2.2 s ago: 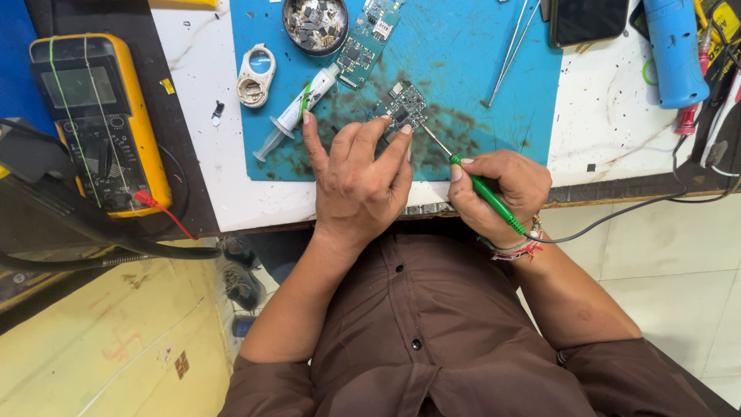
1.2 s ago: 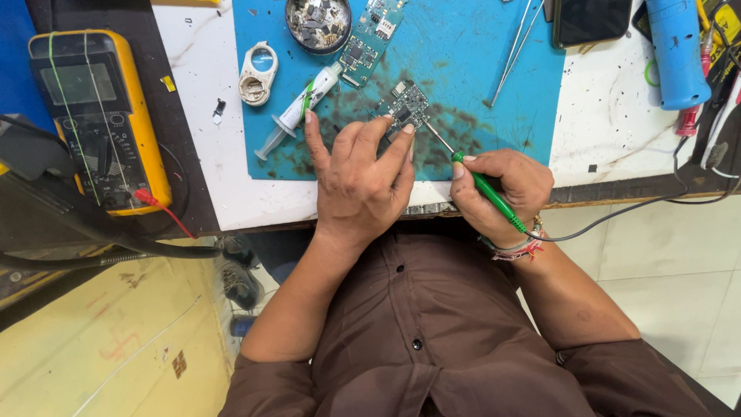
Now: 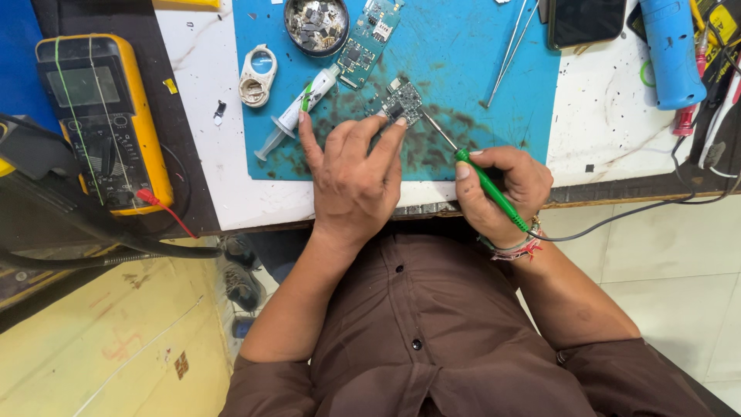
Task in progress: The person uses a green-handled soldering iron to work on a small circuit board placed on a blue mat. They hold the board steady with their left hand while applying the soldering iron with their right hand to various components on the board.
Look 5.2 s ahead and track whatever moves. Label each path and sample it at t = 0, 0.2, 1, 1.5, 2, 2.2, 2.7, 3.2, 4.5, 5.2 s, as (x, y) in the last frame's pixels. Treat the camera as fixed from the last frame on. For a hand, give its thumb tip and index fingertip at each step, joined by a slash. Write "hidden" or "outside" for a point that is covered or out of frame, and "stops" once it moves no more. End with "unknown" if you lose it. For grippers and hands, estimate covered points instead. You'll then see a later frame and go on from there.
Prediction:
right hand: (463, 161)/(479, 157) (457, 161)/(471, 158) (449, 162)/(463, 158) stops

